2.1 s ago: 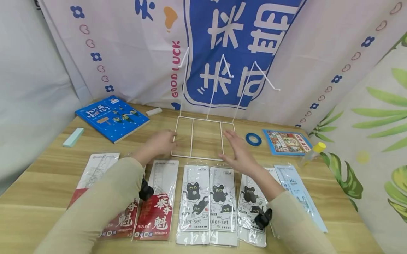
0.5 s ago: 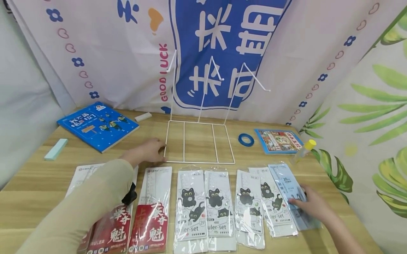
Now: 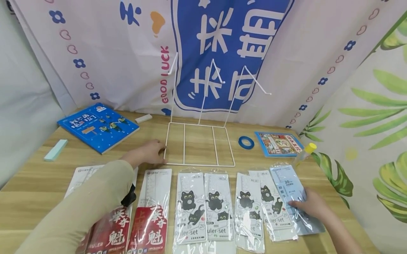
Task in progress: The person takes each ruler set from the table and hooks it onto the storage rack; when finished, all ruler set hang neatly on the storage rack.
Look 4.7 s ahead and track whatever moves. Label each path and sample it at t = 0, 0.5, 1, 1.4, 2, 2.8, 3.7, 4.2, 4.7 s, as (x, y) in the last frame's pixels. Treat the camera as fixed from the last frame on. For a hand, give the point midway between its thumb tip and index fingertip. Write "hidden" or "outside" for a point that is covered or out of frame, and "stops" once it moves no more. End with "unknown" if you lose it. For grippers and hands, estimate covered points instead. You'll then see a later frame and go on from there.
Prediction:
light blue ruler set packet: (294, 198) (296, 192) (293, 153) (290, 134) (285, 132) (270, 120) (254, 105) (246, 101) (241, 101)
right hand: (290, 194) (296, 185) (297, 154) (293, 136) (288, 134) (274, 120) (257, 106) (250, 107) (244, 108)

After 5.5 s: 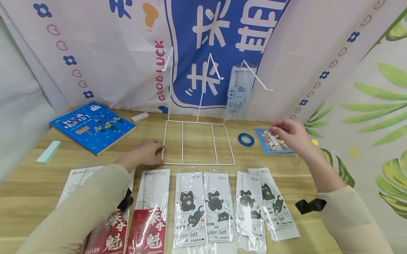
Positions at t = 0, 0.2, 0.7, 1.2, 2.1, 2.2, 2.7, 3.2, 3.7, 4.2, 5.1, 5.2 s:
black cat ruler set packet: (273, 202) (273, 202) (273, 202) (272, 202) (280, 196) (280, 195) (284, 190) (273, 156) (249, 120) (244, 114) (231, 108) (229, 106)
right hand: (266, 128) (275, 141) (266, 184) (262, 191) (274, 187) (273, 188) (276, 184) (270, 154) (255, 123) (249, 117) (235, 110) (233, 109)

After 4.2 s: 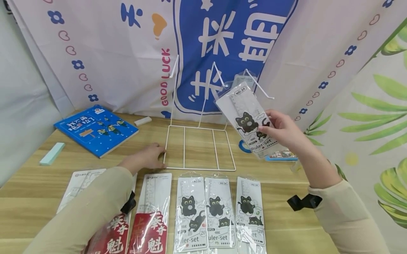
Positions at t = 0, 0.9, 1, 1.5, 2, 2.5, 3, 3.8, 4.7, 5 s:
black cat ruler set packet: (249, 120) (235, 114) (233, 112) (219, 105) (213, 100) (206, 94) stops
black cat ruler set packet: (251, 215) (251, 215) (251, 215) (251, 215) (251, 215) (251, 215) (251, 215) (249, 215) (258, 208) (263, 205)
right hand: (252, 123) (238, 116) (235, 115) (221, 109) (213, 105) (218, 114) (255, 147) (251, 213) (253, 203) (259, 197)

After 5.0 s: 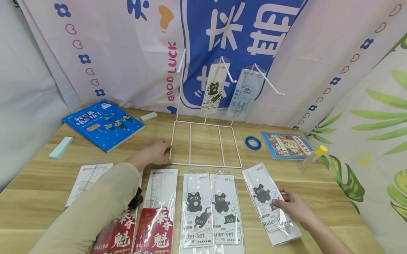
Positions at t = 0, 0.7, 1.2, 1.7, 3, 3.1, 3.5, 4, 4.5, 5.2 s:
black cat ruler set packet: (270, 203) (264, 156) (259, 124) (256, 123) (242, 107) (241, 105) (235, 98) (230, 97) (216, 92) (216, 92)
right hand: (266, 196) (266, 155) (264, 127) (262, 125) (246, 108) (244, 105) (238, 100) (232, 100) (233, 110) (246, 144)

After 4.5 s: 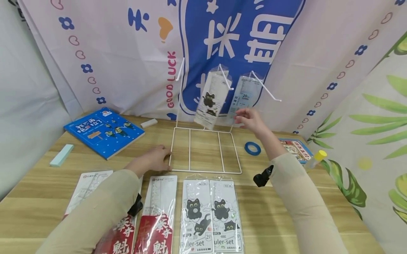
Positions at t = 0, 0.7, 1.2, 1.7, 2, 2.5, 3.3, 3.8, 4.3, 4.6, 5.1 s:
black cat ruler set packet: (225, 219) (225, 219) (225, 219) (230, 218) (237, 215) (243, 212) (244, 204) (246, 194) (253, 151) (254, 138) (256, 134)
right hand: (231, 115) (244, 149) (226, 208) (227, 215) (236, 206) (241, 210) (245, 202) (248, 192) (257, 154) (261, 143) (262, 137)

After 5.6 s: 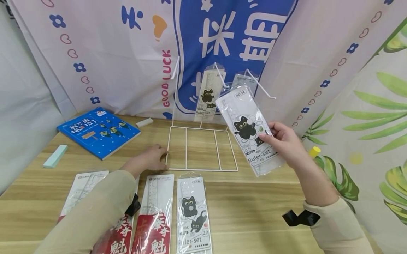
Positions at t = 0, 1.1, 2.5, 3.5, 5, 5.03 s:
black cat ruler set packet: (249, 130) (233, 113) (208, 101) stops
black cat ruler set packet: (193, 217) (193, 217) (193, 217) (194, 216) (217, 201) (217, 201)
right hand: (254, 133) (237, 118) (217, 127) (199, 212) (211, 190) (211, 189)

